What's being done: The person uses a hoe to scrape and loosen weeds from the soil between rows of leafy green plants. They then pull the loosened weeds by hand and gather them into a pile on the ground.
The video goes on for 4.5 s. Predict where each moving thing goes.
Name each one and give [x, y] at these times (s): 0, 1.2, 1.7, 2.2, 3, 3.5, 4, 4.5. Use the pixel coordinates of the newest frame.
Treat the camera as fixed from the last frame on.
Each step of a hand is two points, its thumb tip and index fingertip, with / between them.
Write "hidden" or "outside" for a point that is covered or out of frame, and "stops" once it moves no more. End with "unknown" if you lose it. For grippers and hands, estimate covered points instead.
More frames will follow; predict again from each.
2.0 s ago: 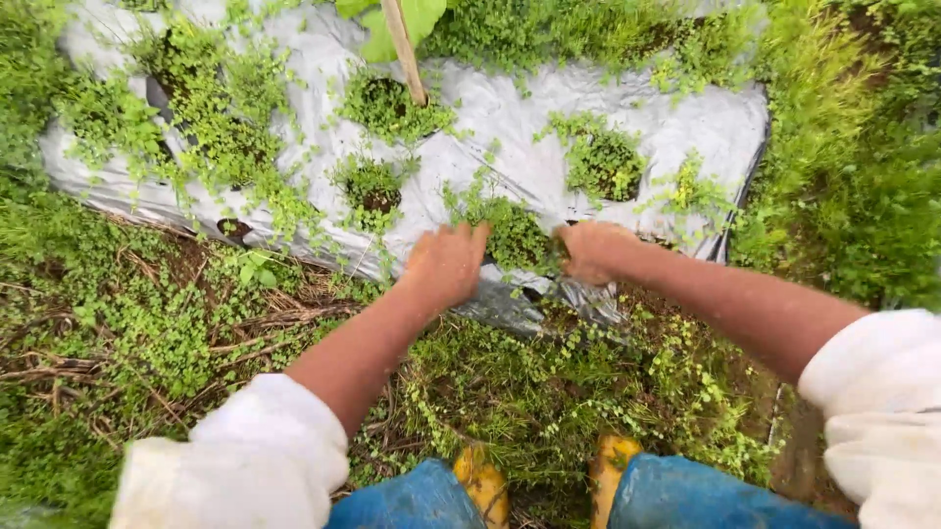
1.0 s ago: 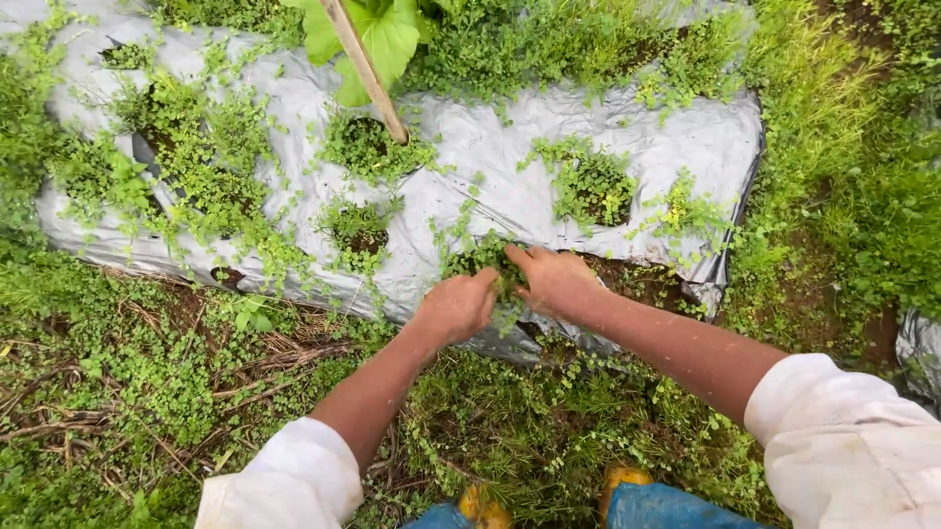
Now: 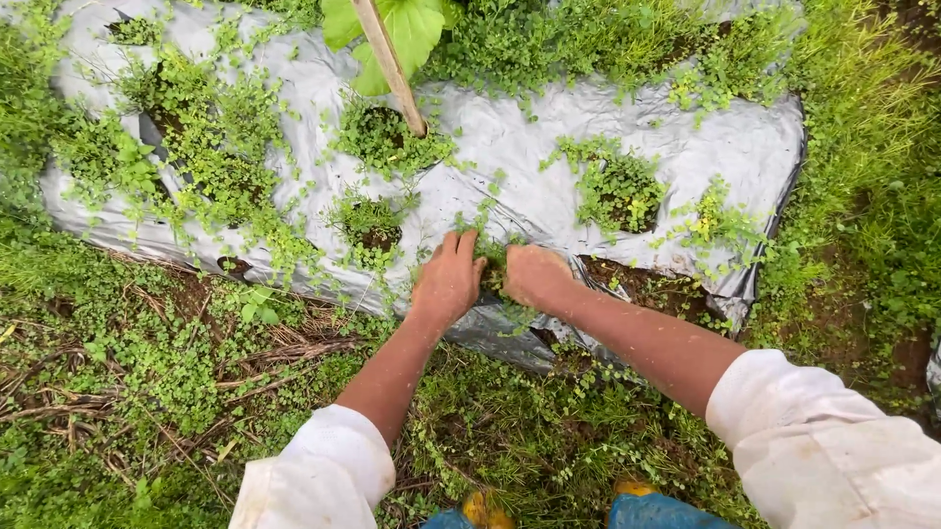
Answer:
clump of small-leaved green weeds: [497, 270] [512, 280] [509, 276] [504, 277] [514, 279] [515, 277] [508, 271] [519, 272]
left hand: [479, 260]/[470, 236] [480, 235]/[475, 229] [475, 249]/[474, 248] [460, 249]/[461, 227] [472, 294]/[476, 275] [491, 285]/[484, 263] [509, 309]/[504, 287] [499, 308]/[503, 290]
right hand: [503, 279]/[522, 274] [538, 311]/[530, 281] [532, 304]/[524, 251] [539, 284]/[527, 277] [545, 287]/[531, 281] [545, 297]/[539, 286] [527, 288]/[523, 276] [542, 285]/[550, 288]

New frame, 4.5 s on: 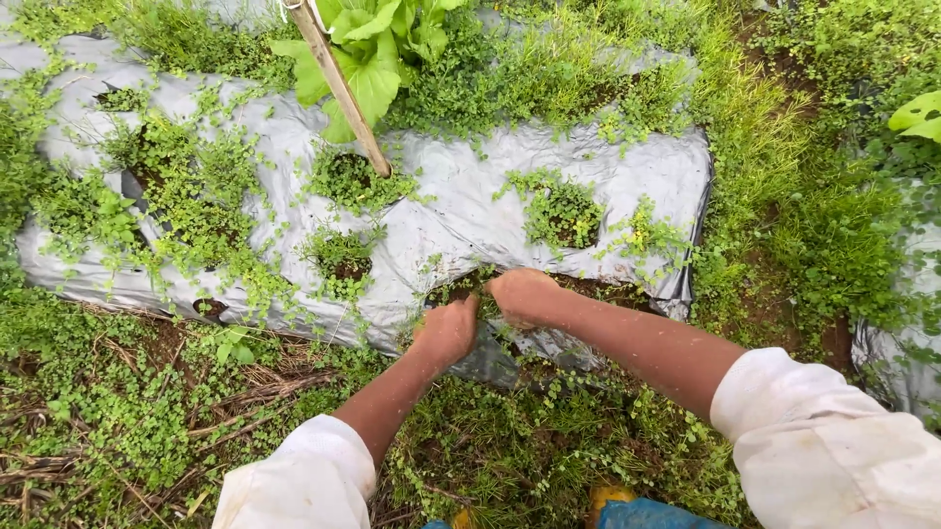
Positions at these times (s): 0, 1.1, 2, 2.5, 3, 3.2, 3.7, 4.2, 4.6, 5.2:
clump of small-leaved green weeds: [484, 294] [530, 295] [529, 296] [529, 296] [529, 296] [529, 296] [530, 309] [540, 390] [552, 382] [541, 358]
left hand: [468, 329]/[471, 312] [488, 302]/[489, 267] [491, 288]/[480, 298] [500, 288]/[481, 274] [496, 296]/[496, 300] [502, 306]/[489, 288] [492, 292]/[498, 287] [504, 302]/[497, 285] [513, 298]/[509, 296] [475, 304]/[465, 271]
right hand: [505, 302]/[513, 305] [550, 300]/[552, 291] [544, 247]/[547, 259] [531, 246]/[547, 240] [568, 203]/[574, 219] [528, 245]/[558, 230] [537, 318]/[535, 299] [570, 386]/[547, 384] [573, 386]/[559, 366] [564, 359]/[545, 331]

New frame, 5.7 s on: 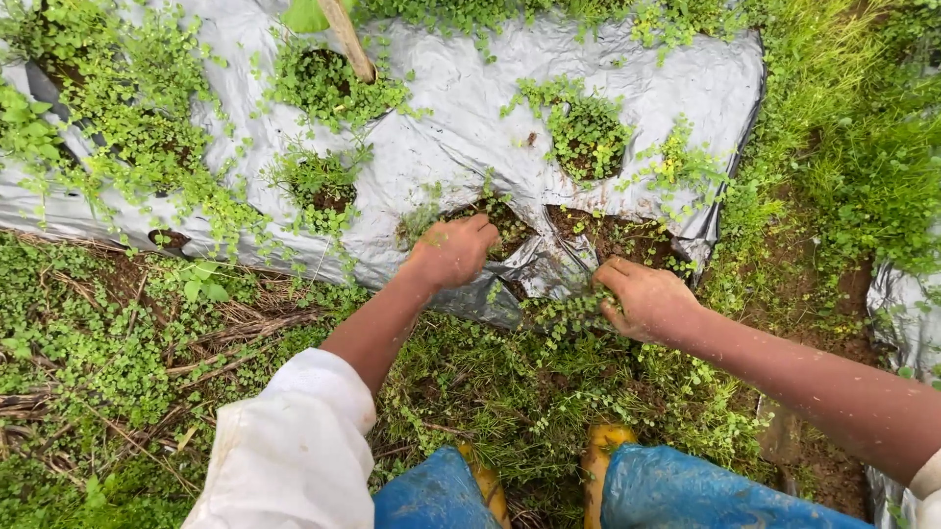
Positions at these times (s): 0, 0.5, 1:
clump of small-leaved green weeds: [569, 313] [553, 348] [553, 348]
left hand: [485, 240]/[484, 244] [514, 313]/[460, 307] [514, 385]/[500, 383]
right hand: [603, 306]/[597, 280] [580, 339]/[546, 313] [567, 363]/[553, 356]

